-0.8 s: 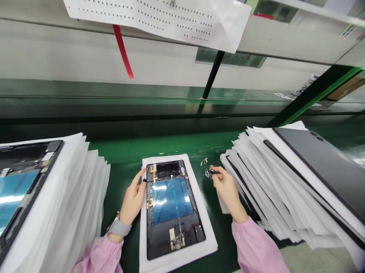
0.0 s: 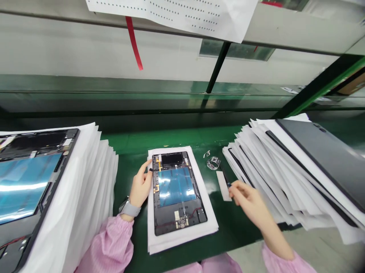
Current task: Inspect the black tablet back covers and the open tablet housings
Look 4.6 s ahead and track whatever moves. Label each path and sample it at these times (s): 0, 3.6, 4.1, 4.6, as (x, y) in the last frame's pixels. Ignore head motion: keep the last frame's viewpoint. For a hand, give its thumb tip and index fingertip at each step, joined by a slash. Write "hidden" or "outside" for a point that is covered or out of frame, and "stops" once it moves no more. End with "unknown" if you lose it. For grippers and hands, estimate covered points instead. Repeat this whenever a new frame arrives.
black tablet back cover: (328, 158) (168, 150) (169, 154) (168, 161)
white foam sheet: (305, 158) (111, 141) (125, 167) (171, 173)
right hand: (228, 188)/(231, 196) (208, 133)/(199, 140) (203, 134)/(194, 137) (198, 125)/(186, 128)

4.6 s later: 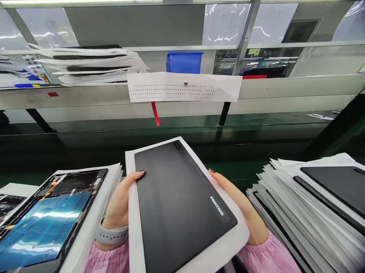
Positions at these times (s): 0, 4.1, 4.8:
black tablet back cover: (179, 205) (185, 209) (190, 210)
white foam sheet: (182, 220) (189, 166) (193, 169)
right hand: (205, 171)/(195, 171) (222, 204)/(236, 211) (250, 199)/(248, 225)

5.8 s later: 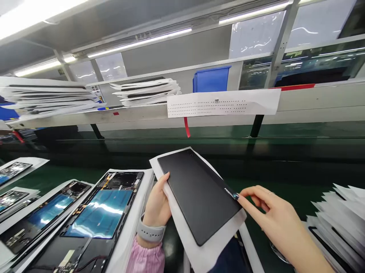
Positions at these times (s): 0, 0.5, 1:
black tablet back cover: (197, 191) (204, 186) (194, 206)
white foam sheet: (200, 239) (193, 229) (169, 227)
right hand: (238, 196)/(242, 204) (233, 191)/(229, 177) (227, 236)/(193, 224)

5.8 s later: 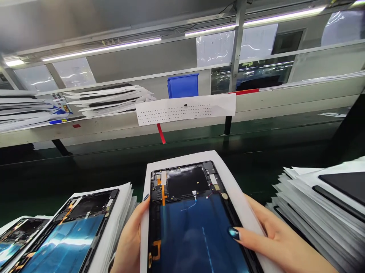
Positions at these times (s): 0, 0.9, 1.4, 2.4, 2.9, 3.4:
black tablet back cover: (194, 231) (196, 231) (192, 229) outside outside outside
white foam sheet: (228, 190) (231, 195) (230, 196) outside outside outside
right hand: (230, 219)/(212, 189) (230, 217)/(209, 188) (226, 216)/(209, 189) outside/(229, 258) outside/(230, 270) (248, 268)/(238, 244)

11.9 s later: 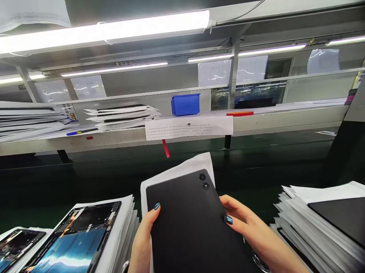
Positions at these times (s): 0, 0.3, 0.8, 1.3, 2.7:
black tablet back cover: (191, 231) (200, 229) (208, 236) (215, 235) (198, 236)
white foam sheet: (180, 168) (186, 173) (171, 195) (171, 202) (177, 186)
left hand: (160, 205)/(167, 200) (165, 204)/(165, 203) (147, 193)/(151, 192) (152, 192)/(154, 214) (153, 198)/(156, 198)
right hand: (223, 213)/(216, 209) (222, 201)/(227, 217) (221, 199)/(228, 220) (228, 200)/(225, 209) (219, 196)/(213, 207)

